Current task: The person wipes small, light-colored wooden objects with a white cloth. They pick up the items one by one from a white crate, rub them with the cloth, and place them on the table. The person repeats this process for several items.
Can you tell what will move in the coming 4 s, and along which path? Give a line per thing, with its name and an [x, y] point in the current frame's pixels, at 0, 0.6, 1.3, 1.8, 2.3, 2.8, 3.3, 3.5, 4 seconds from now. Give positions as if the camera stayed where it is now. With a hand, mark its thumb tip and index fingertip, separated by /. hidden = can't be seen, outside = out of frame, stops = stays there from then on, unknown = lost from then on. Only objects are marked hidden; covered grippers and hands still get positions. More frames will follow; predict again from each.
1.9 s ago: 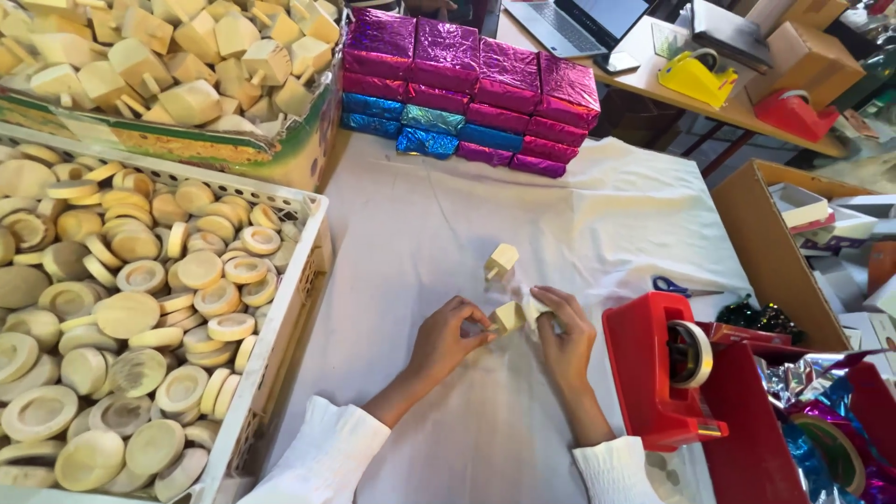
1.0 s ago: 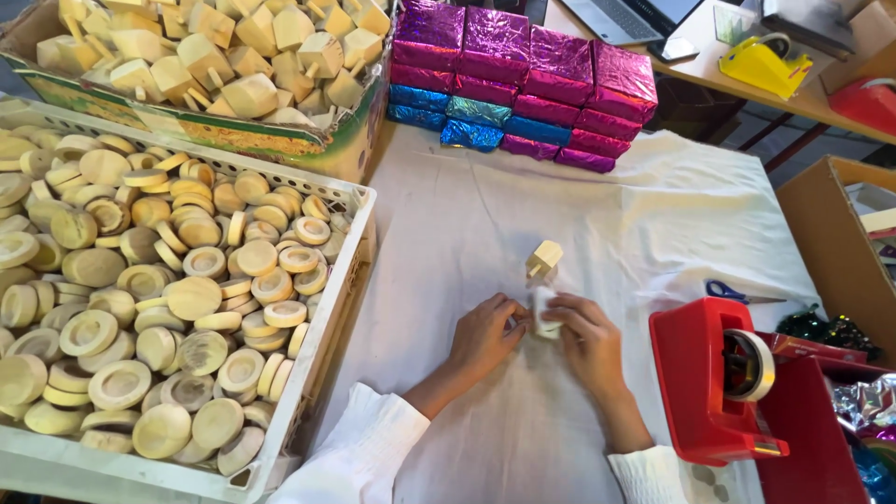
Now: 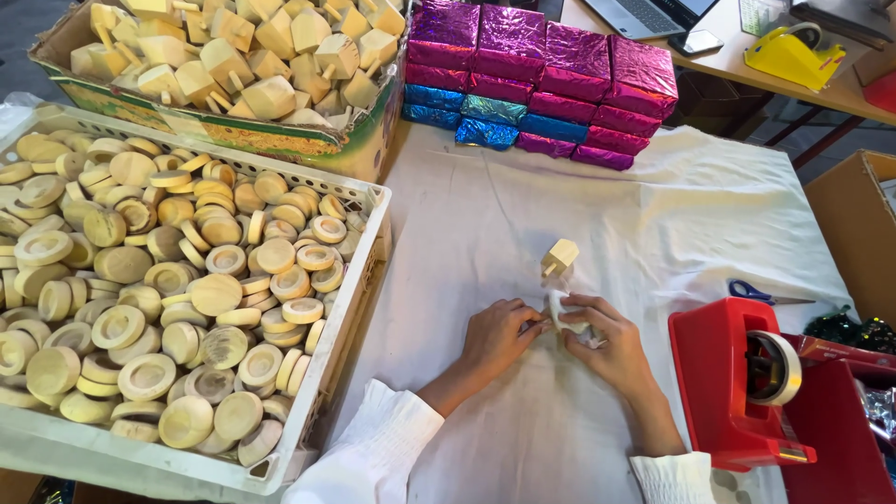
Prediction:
white wiping cloth: [563, 311] [587, 300] [579, 300] [561, 310] [563, 305] [555, 307] [584, 295] [565, 302] [601, 290]
right hand: [566, 336]/[563, 317] [586, 327]/[582, 305] [585, 323]/[580, 301] [573, 332]/[560, 311] [574, 329]/[561, 309] [564, 334]/[552, 313] [595, 315]/[586, 294] [569, 328]/[558, 309] [606, 311]/[605, 285]

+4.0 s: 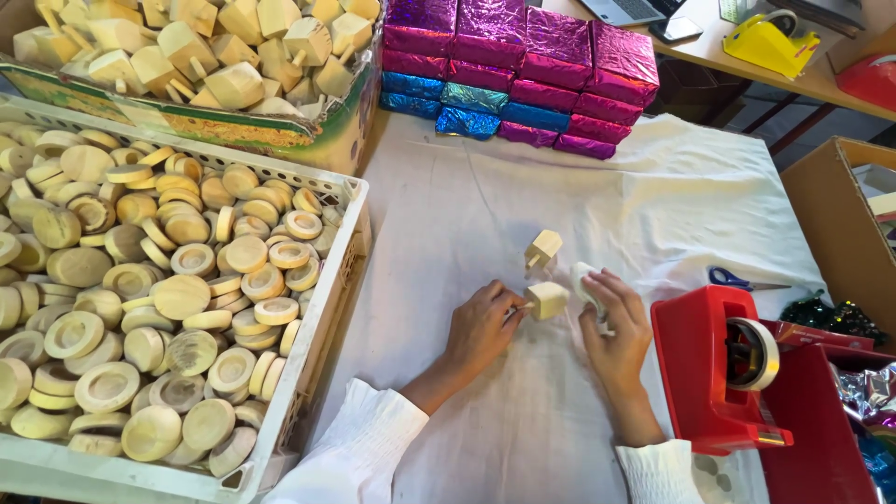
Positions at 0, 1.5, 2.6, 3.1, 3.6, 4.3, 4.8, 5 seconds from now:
white wiping cloth: [585, 281] [547, 294] [557, 289] [538, 298] [558, 284] [562, 286] [571, 288] [539, 297]
right hand: [590, 303]/[589, 277] [564, 314]/[554, 292] [566, 314]/[556, 291] [549, 319]/[537, 300] [569, 310]/[560, 285] [571, 307]/[563, 288] [580, 308]/[572, 292] [560, 315]/[550, 298]

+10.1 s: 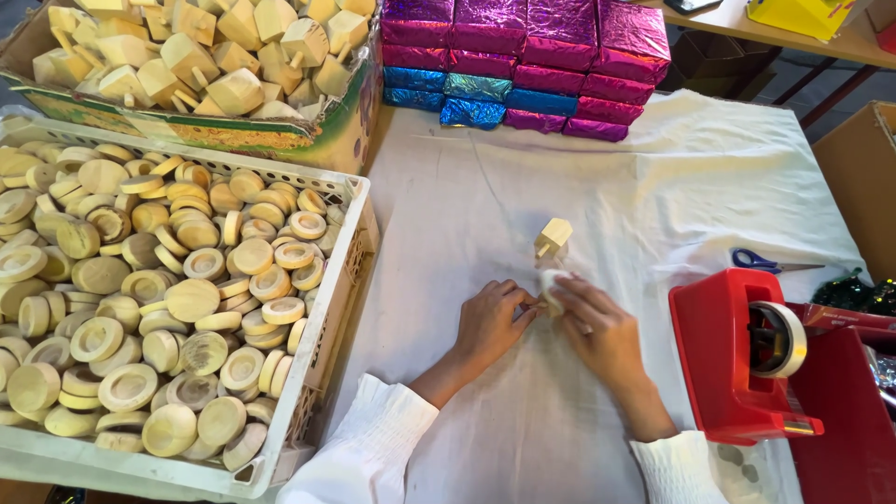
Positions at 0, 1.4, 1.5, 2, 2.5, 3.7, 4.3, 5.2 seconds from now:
light wooden spinning top: [553, 301] [559, 298] [560, 297] [556, 298] [550, 302] [546, 304] [548, 303] [548, 247]
white wiping cloth: [553, 286] [569, 284] [570, 283] [559, 282] [547, 293] [547, 293] [549, 289] [581, 287]
left hand: [540, 311]/[531, 308] [541, 310]/[532, 309] [544, 309]/[534, 310] [540, 310]/[532, 307] [537, 312]/[530, 310] [534, 303]/[527, 311] [538, 304]/[526, 314] [521, 258]/[514, 257]
right hand: [574, 306]/[561, 284] [583, 304]/[571, 285] [585, 302]/[574, 286] [570, 306]/[562, 289] [556, 316]/[547, 300] [564, 314]/[553, 293] [563, 310]/[552, 292] [590, 297]/[583, 287]

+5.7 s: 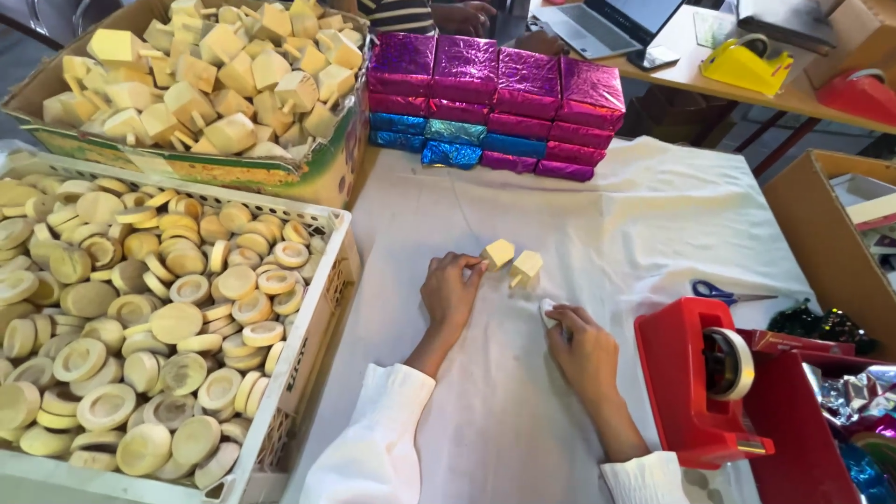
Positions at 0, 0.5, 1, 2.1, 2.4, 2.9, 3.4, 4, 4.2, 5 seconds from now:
white wiping cloth: [549, 312] [547, 314] [546, 317] [563, 317] [562, 311] [564, 307] [598, 320] [577, 305] [569, 299] [538, 328]
left hand: [483, 266]/[478, 265] [480, 255]/[468, 247] [477, 254]/[467, 269] [573, 292]/[547, 302] [557, 309]/[550, 291] [549, 293]/[537, 265] [615, 288]/[612, 253] [651, 334]/[594, 278] [627, 373]/[624, 367] [492, 400]/[467, 348]
right hand: [554, 326]/[550, 314] [554, 328]/[549, 317] [553, 329]/[548, 317] [581, 306]/[566, 299] [585, 305]/[569, 294] [579, 311]/[572, 293] [573, 310]/[576, 296] [570, 312]/[577, 294] [575, 327]/[579, 307] [542, 328]/[542, 311]

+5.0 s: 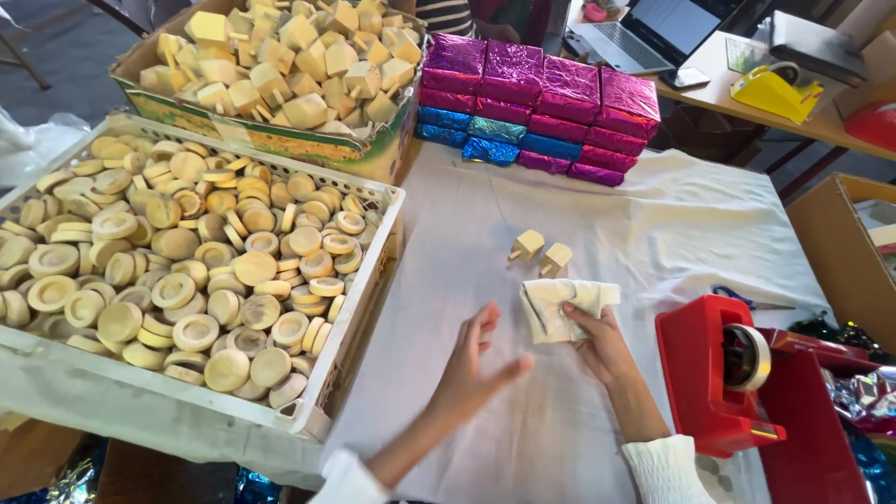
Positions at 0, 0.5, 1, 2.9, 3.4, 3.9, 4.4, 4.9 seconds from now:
white wiping cloth: [567, 308] [558, 305] [544, 299] [579, 315] [576, 317] [589, 324] [589, 298] [564, 310]
left hand: [524, 362]/[501, 316] [553, 299]/[565, 303] [551, 296]/[560, 293] [584, 303]/[582, 287] [582, 304]/[578, 289] [594, 326]/[596, 300] [593, 335]/[572, 280] [266, 304]/[296, 278]
right hand: [571, 308]/[571, 293] [565, 323]/[582, 307] [549, 347]/[551, 313] unknown

